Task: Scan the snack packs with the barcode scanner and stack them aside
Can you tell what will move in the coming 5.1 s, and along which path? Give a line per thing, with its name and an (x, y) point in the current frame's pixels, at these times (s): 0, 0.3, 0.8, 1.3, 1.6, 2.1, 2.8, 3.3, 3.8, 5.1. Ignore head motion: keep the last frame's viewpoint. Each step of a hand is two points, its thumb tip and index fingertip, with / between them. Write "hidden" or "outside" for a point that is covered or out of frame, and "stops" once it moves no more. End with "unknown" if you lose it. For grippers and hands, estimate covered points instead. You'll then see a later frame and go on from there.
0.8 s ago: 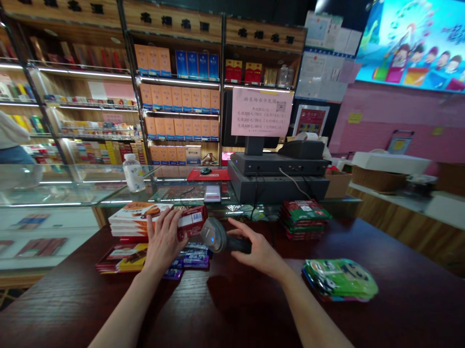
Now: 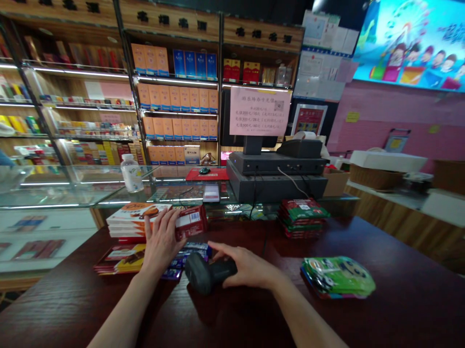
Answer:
black barcode scanner: (208, 274) (205, 283) (210, 282) stops
red and teal snack pack: (187, 222) (188, 223) (198, 223) (211, 230) (212, 229) (215, 229) (222, 225) (255, 215) (295, 206) (305, 203)
left hand: (182, 233)/(180, 210) (182, 233)/(181, 210) (190, 233)/(190, 209) (200, 237)/(203, 213) (202, 239)/(202, 211) (197, 226)/(195, 218) (201, 231)/(205, 229) (236, 215)/(238, 216) (278, 208)/(282, 210) (292, 207)/(296, 208)
right hand: (224, 287)/(208, 243) (223, 295)/(201, 254) (223, 245)/(221, 229) (228, 233)/(227, 227) (228, 232)/(229, 232) (234, 228)/(234, 229) (247, 224)/(240, 222) (278, 217)/(272, 214) (322, 212)/(310, 203) (326, 208)/(316, 200)

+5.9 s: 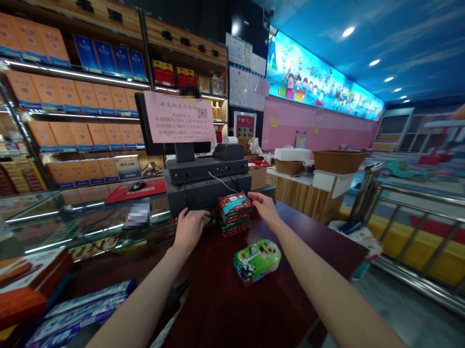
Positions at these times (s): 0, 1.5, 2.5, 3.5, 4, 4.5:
white and orange Dove box: (22, 273) (22, 273) (22, 273) (22, 273) (6, 278) (39, 269)
left hand: (202, 219)/(210, 216) (91, 284)/(110, 275) (70, 292)/(87, 284) outside unknown
right hand: (253, 203)/(247, 194) (188, 252)/(180, 244) (140, 295)/(127, 282) (116, 272)/(100, 269) (41, 276)/(48, 262) (55, 265)/(76, 250)

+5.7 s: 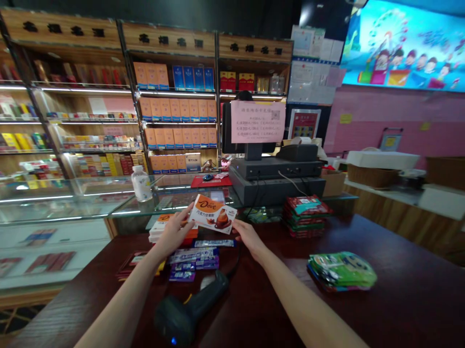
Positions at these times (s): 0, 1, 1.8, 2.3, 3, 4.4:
black barcode scanner: (189, 312) (189, 312) (189, 312) (194, 311) (241, 252) (223, 284)
white and orange Dove box: (213, 214) (209, 223) (201, 230) (200, 230) (207, 232) (210, 231)
left hand: (194, 221)/(196, 206) (201, 228)/(196, 220) (195, 235)/(193, 223) (196, 234)/(191, 222) (202, 237)/(200, 226) (204, 238)/(205, 227)
right hand: (231, 222)/(227, 221) (241, 232)/(240, 222) (213, 309)/(198, 276) (209, 314)/(192, 289) (246, 267)/(242, 236) (233, 302)/(221, 262)

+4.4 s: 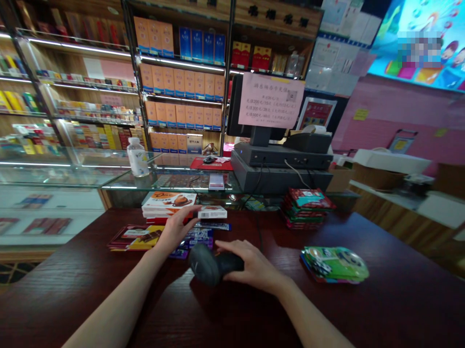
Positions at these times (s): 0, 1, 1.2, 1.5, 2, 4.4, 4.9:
black barcode scanner: (215, 265) (193, 279) stops
white and orange Dove box: (207, 213) (203, 205) (206, 202) (205, 198) (215, 203) (264, 214) (271, 215)
left hand: (199, 219)/(201, 209) (192, 208)/(193, 200) (189, 203)/(187, 196) (186, 201)/(183, 196) (192, 206)/(189, 201) unknown
right hand: (224, 283)/(215, 244) (227, 240)/(221, 230) (238, 229)/(234, 220) (239, 226)/(237, 216) (235, 231)/(236, 212) (272, 229)/(269, 216) (277, 229)/(276, 216)

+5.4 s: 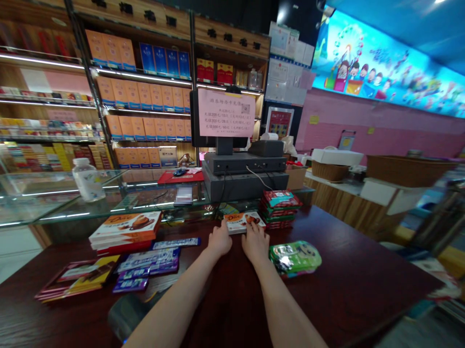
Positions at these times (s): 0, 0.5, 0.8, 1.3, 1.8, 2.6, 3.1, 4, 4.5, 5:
white and orange Dove box: (126, 226) (126, 226) (126, 226) (126, 226) (126, 226) (123, 229) (130, 229) (183, 222) (174, 229) (171, 242)
right hand: (246, 236)/(246, 223) (246, 236)/(245, 223) (246, 235)/(242, 224) (229, 235)/(222, 225) (191, 234)/(184, 225) (149, 241)/(153, 215) unknown

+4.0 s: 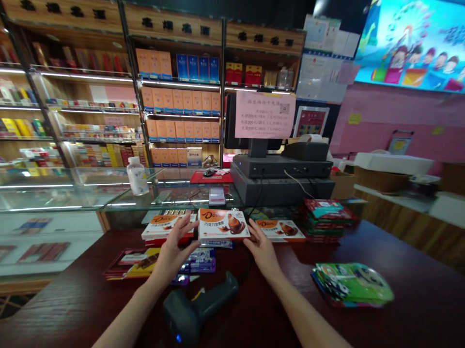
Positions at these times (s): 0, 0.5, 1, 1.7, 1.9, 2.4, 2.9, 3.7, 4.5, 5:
black barcode scanner: (198, 307) (198, 307) (198, 307) (198, 307) (195, 312) (193, 315) (219, 276) (244, 254) (203, 300) (203, 299)
white and orange Dove box: (223, 223) (216, 230) (213, 242) (195, 233) stops
left hand: (196, 241)/(188, 215) (193, 238)/(186, 218) (195, 243)/(194, 227) (192, 237)/(190, 228) (191, 237)/(191, 229) (185, 238)/(190, 227) (184, 236)/(186, 221) (184, 236)/(186, 223) stops
right hand: (245, 239)/(248, 218) (239, 243)/(235, 233) (241, 243)/(234, 234) (223, 276)/(214, 263) (215, 301)/(206, 273) (207, 328)/(189, 290) (232, 288)/(219, 249) (253, 267)/(245, 230) (215, 319)/(200, 278) (214, 300)/(205, 269)

